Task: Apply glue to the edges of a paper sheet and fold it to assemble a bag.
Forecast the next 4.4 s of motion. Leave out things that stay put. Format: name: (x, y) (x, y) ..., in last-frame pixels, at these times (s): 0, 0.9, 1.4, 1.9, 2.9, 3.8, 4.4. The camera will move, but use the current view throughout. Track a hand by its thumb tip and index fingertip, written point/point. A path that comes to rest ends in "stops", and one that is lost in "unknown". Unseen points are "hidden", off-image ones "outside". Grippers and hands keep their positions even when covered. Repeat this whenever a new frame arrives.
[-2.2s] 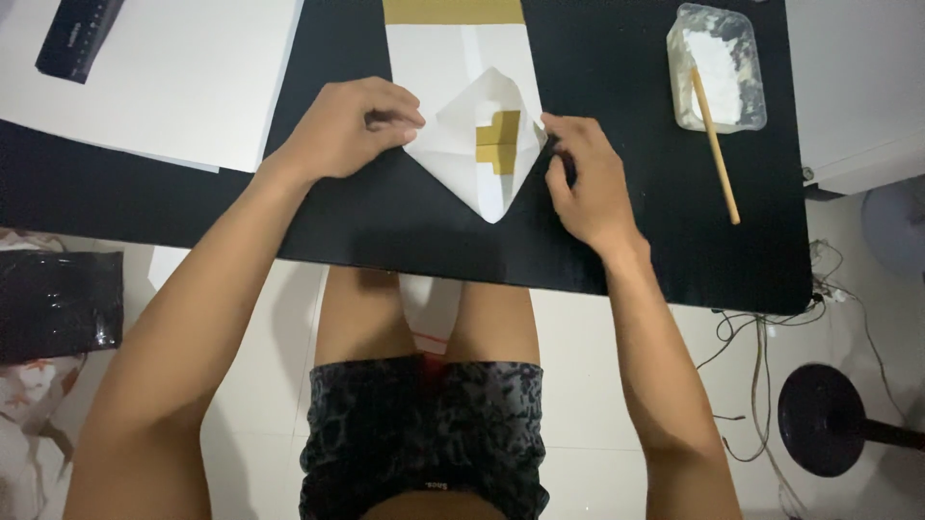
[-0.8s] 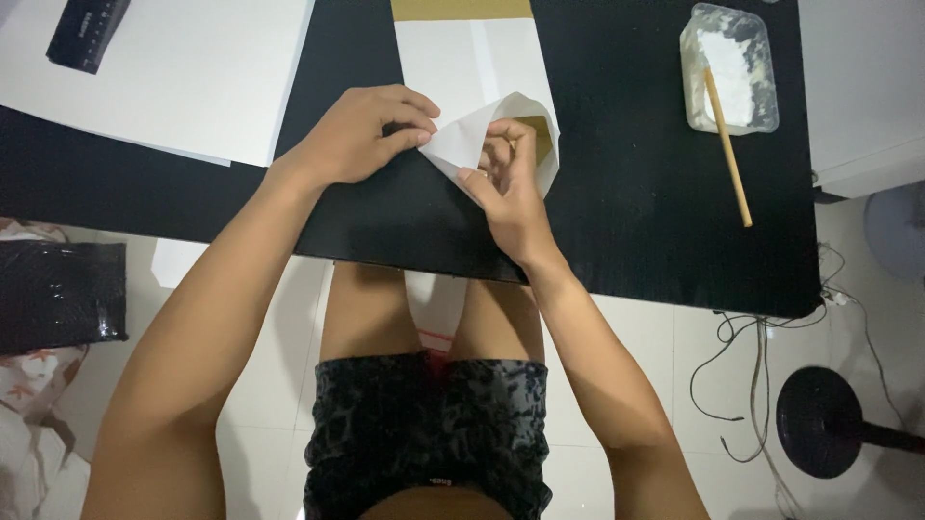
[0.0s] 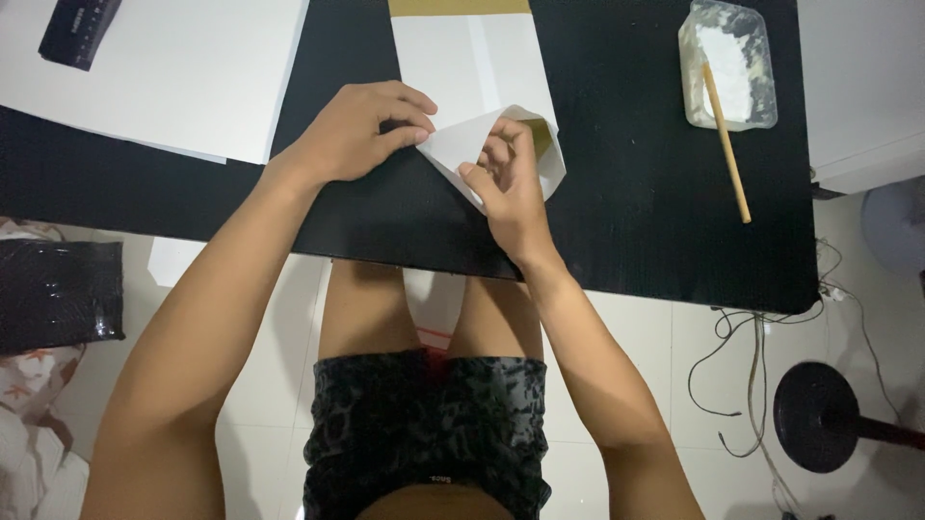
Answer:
white paper bag with gold band: (471, 91) (472, 86) (471, 84) (471, 80) (466, 81) (471, 65) (475, 60)
left hand: (423, 131)/(433, 134) (426, 132)/(428, 129) (427, 122)/(428, 121) (423, 125)/(426, 125) (419, 117)/(421, 111) (416, 83)/(422, 87) (431, 73)/(431, 72)
right hand: (464, 164)/(482, 131) (587, 126)/(563, 112) (583, 133)/(555, 115) (504, 166)/(478, 152) (574, 127)/(540, 93) (568, 131)/(538, 96) (566, 130)/(538, 102)

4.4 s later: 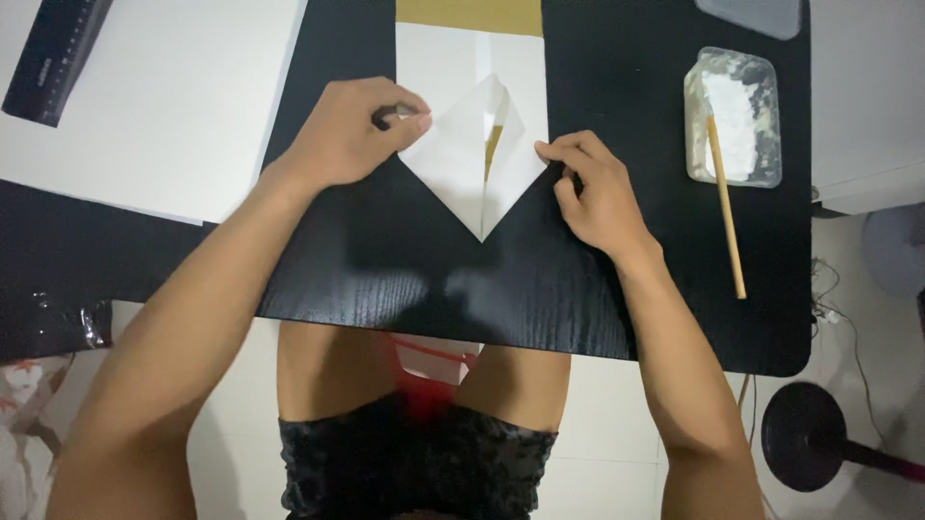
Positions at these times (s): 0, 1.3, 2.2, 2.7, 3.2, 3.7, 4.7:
left hand: (426, 119)/(427, 114) (509, 77)/(507, 70) (417, 118)/(418, 120) stops
right hand: (566, 176)/(539, 147) (571, 174)/(544, 144) (558, 169)/(543, 134) (533, 224)/(516, 191) (454, 197)/(430, 166) (474, 209)/(450, 184) (491, 259)/(487, 226)

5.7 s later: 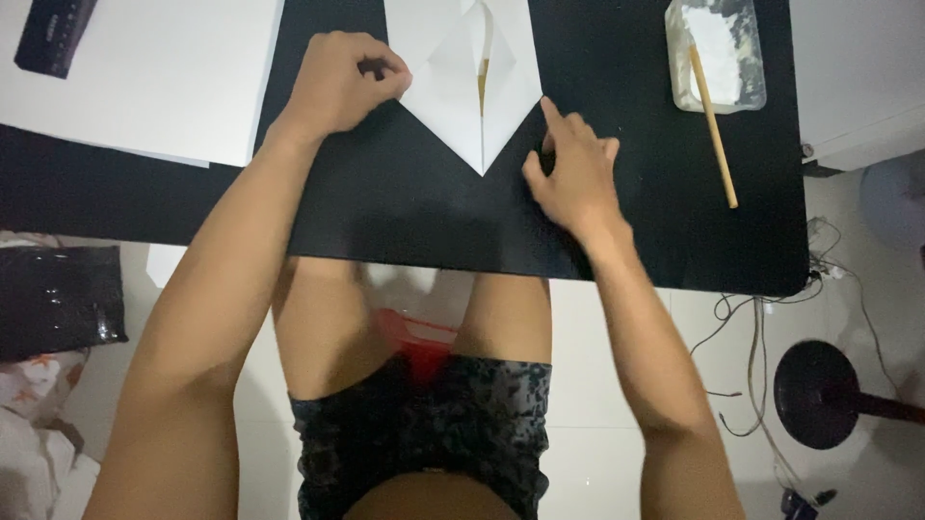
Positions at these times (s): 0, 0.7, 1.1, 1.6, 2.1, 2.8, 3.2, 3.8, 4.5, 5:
white paper bag with gold band: (465, 64) (462, 58) (452, 41) (452, 45) (459, 66) (465, 53) (455, 48) (478, 79) (482, 78) (482, 72)
left hand: (404, 75)/(407, 78) (397, 87)/(401, 96) (402, 82)/(400, 86) (410, 92)/(397, 99) (416, 103)/(396, 108) (418, 100)/(400, 103) (403, 92)/(398, 89) (540, 49)/(526, 31) unknown
right hand: (531, 155)/(544, 101) (514, 96)/(515, 100) (501, 103)/(474, 79) (482, 4)/outside (413, 93)/(435, 75) (469, 9)/(482, 16) (527, 95)/(528, 97) (534, 101)/(542, 117) (538, 108)/(541, 111) (544, 112)/(543, 112)

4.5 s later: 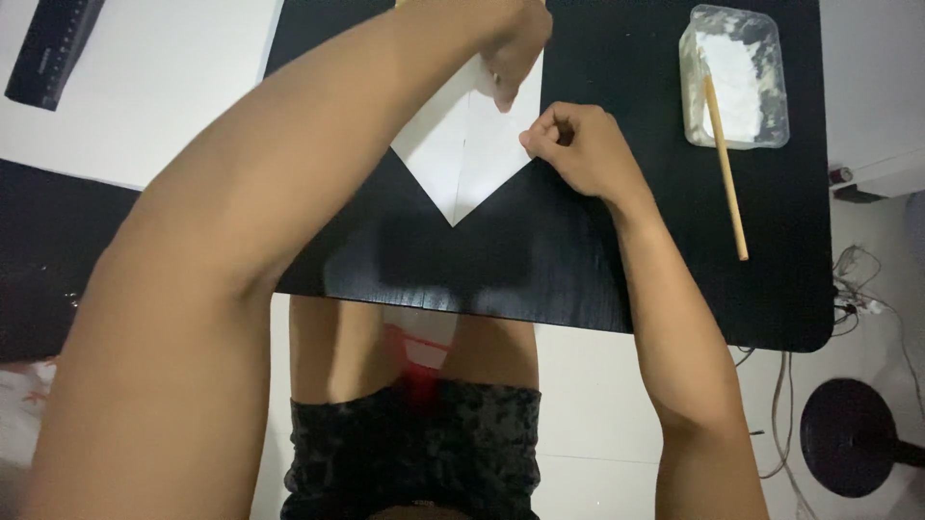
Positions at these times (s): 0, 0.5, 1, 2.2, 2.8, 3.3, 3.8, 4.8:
white paper bag with gold band: (465, 110) (466, 103) (463, 96) (465, 83) (461, 65) (465, 73) (470, 72) (467, 84)
right hand: (525, 141)/(528, 144) (531, 146)/(531, 145) (525, 141)/(529, 149) (437, 85)/(453, 82) (509, 62)/(506, 56) (513, 101)/(515, 100) (509, 94)/(513, 92) (516, 89)/(512, 96)

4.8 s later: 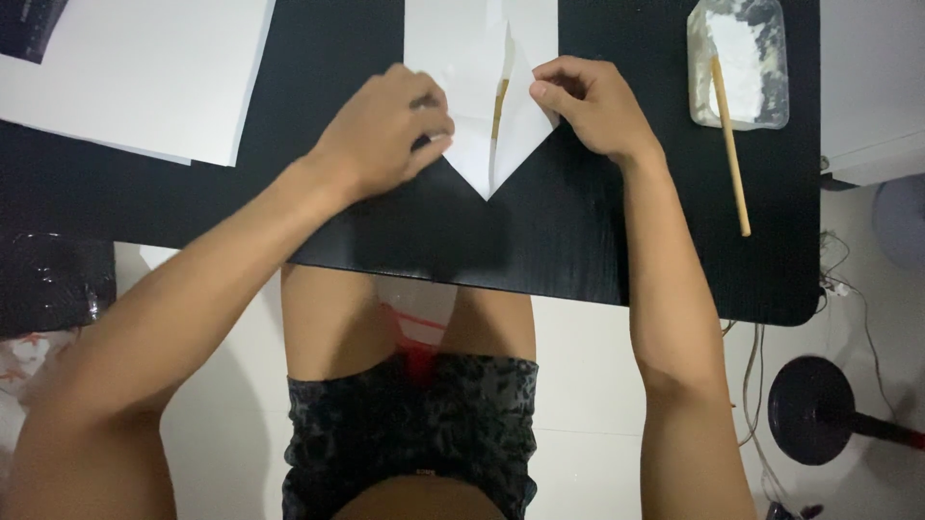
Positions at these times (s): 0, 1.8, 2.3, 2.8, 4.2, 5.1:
left hand: (449, 139)/(446, 133) (517, 55)/(508, 20) (429, 52)/(423, 40) (424, 62)/(415, 52) (427, 67)/(416, 59) (428, 64)/(417, 62)
right hand: (533, 85)/(529, 92) (538, 108)/(541, 119) (546, 102)/(545, 115) (536, 144)/(531, 123) (492, 227)/(464, 199) (415, 210)/(450, 149)

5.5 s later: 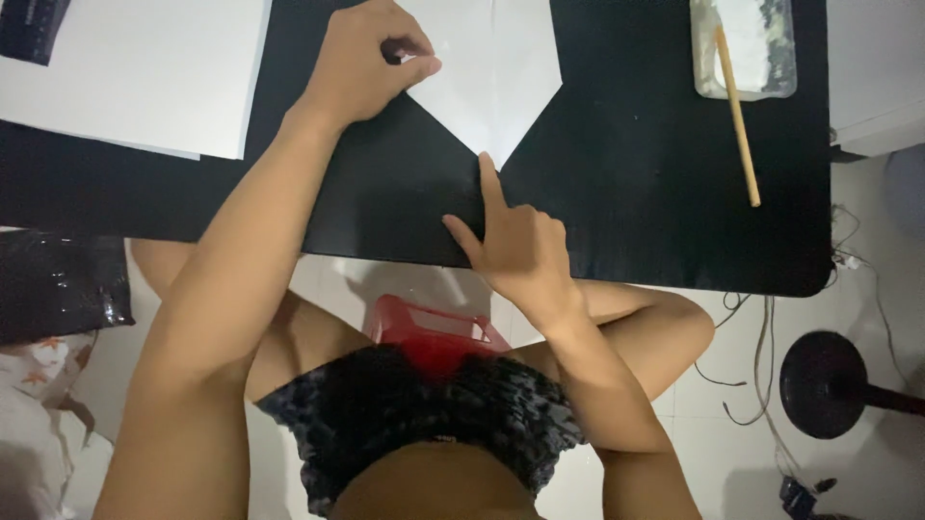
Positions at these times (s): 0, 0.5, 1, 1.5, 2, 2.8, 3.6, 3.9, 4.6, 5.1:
white paper bag with gold band: (483, 61) (476, 58) (479, 46) (474, 36) (474, 44) (473, 59) (476, 43) stops
left hand: (437, 58)/(429, 59) (439, 55)/(423, 56) (430, 62)/(426, 56) (433, 62)/(431, 60) (436, 75)/(428, 60) (450, 92)/(432, 55) (474, 161)/(492, 28) (475, 152)/(476, 9) (447, 60)/(442, 50) (440, 57)/(435, 48)
right hand: (450, 220)/(488, 157) (459, 224)/(502, 162) (522, 151)/(529, 113) (506, 50)/(505, 36) (510, 66)/(509, 44) (513, 62)/(509, 46) (513, 60)/(511, 43) (513, 57)/(508, 44) (518, 53)/(514, 56) (515, 53)/(513, 46)

